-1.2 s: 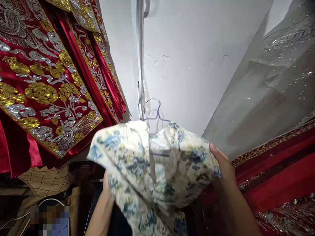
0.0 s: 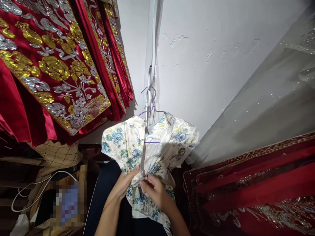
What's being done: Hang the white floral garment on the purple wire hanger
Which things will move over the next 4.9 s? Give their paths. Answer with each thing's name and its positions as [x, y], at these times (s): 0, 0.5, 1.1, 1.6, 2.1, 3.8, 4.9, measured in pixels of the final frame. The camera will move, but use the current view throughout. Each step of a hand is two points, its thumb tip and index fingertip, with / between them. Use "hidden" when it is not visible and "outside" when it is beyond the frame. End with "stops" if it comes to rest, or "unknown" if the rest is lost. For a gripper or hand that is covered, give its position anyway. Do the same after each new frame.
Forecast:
left hand: [140, 167]/[140, 159] [133, 163]/[124, 156] [152, 185]/[154, 190] [152, 178]/[152, 187] [123, 177]/[126, 165] [44, 192]/[39, 191] [149, 127]/[150, 128]
right hand: [140, 181]/[143, 188] [152, 171]/[154, 182] [153, 163]/[152, 173] [151, 163]/[150, 173] [156, 140]/[151, 142] [126, 202]/[122, 210] [151, 126]/[149, 132]

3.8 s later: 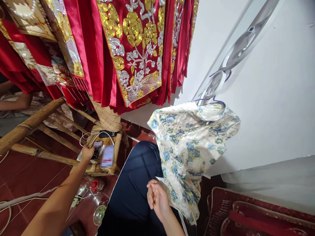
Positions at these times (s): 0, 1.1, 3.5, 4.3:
white floral garment: [187, 151] [186, 157] [224, 202] [182, 169]
purple wire hanger: [213, 102] [213, 102] [213, 102] [225, 118]
left hand: [97, 142]/[94, 140] [209, 123]/[208, 125] [168, 155]/[170, 155] [155, 116]/[159, 114]
right hand: [153, 182]/[148, 187] [211, 122]/[204, 129] outside [221, 150]/[218, 153]

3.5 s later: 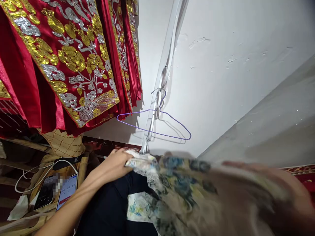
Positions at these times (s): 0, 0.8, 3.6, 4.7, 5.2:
white floral garment: [180, 193] [149, 176] [177, 161] [143, 170] [154, 163]
purple wire hanger: [155, 121] [163, 125] [167, 109] [137, 133] [156, 122]
left hand: [131, 167]/[134, 167] [115, 131]/[119, 129] [151, 110]/[152, 110] [142, 125]/[150, 127] [129, 168]/[128, 161]
right hand: [233, 186]/[235, 188] [171, 149]/[170, 152] [230, 134]/[219, 132] unknown

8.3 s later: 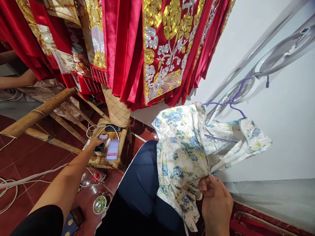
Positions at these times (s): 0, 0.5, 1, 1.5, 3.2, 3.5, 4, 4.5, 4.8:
white floral garment: [190, 154] [190, 155] [190, 154] [192, 155] [205, 172] [198, 165] [208, 174] [197, 191] [211, 202]
right hand: [209, 176]/[209, 185] [207, 176]/[206, 184] [209, 177]/[209, 186] [211, 179]/[210, 187] [252, 143]/[248, 151] [220, 153]/[220, 164] [192, 199]/[199, 218] [230, 183]/[217, 173] [217, 195]/[212, 166]

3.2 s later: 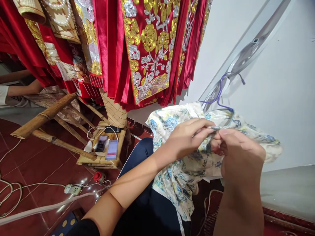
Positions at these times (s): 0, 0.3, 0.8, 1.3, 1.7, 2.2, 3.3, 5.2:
white floral garment: [185, 157] [178, 152] [192, 163] [181, 176] [190, 182] [210, 189] [186, 173] [216, 165]
left hand: [213, 131]/[219, 127] [182, 97]/[183, 97] [168, 137]/[164, 138] [220, 183]/[221, 182] [205, 160]/[210, 147] [183, 177]/[189, 166] [171, 169]/[165, 169] [186, 107]/[188, 110]
right hand: [219, 131]/[217, 138] [200, 143]/[200, 152] [179, 184]/[184, 200] [210, 168]/[201, 162] [196, 177]/[195, 155] unknown

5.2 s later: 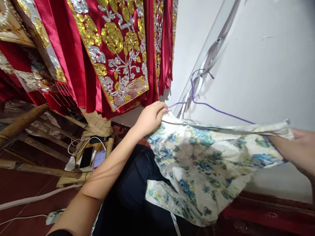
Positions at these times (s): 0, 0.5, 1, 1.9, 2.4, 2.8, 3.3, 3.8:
white floral garment: [202, 164] [193, 160] [199, 153] [197, 164] [174, 156] [160, 148] [164, 151] [177, 152]
purple wire hanger: [194, 108] [188, 105] [185, 92] [212, 113] [196, 106] [196, 104] [204, 106] [221, 108]
left hand: [166, 109]/[168, 112] [155, 113]/[155, 116] [156, 108]/[154, 109] [152, 127]/[166, 133] [153, 155]/[146, 150] [152, 155]/[144, 149] [151, 154]/[140, 146] [172, 175]/[172, 177]

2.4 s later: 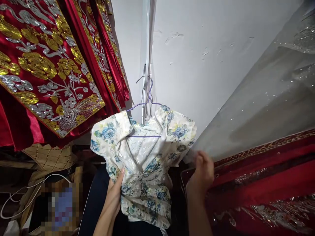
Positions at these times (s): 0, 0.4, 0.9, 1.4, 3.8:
white floral garment: [144, 161] [128, 158] [131, 159] [142, 156] [164, 180]
left hand: [123, 168]/[118, 165] [121, 168]/[115, 164] [119, 168]/[108, 163] [143, 180]/[144, 182] [140, 171]/[137, 176]
right hand: [199, 157]/[199, 153] [142, 169]/[140, 182] [146, 169]/[146, 180] [141, 170]/[139, 181] [194, 164]/[190, 162]

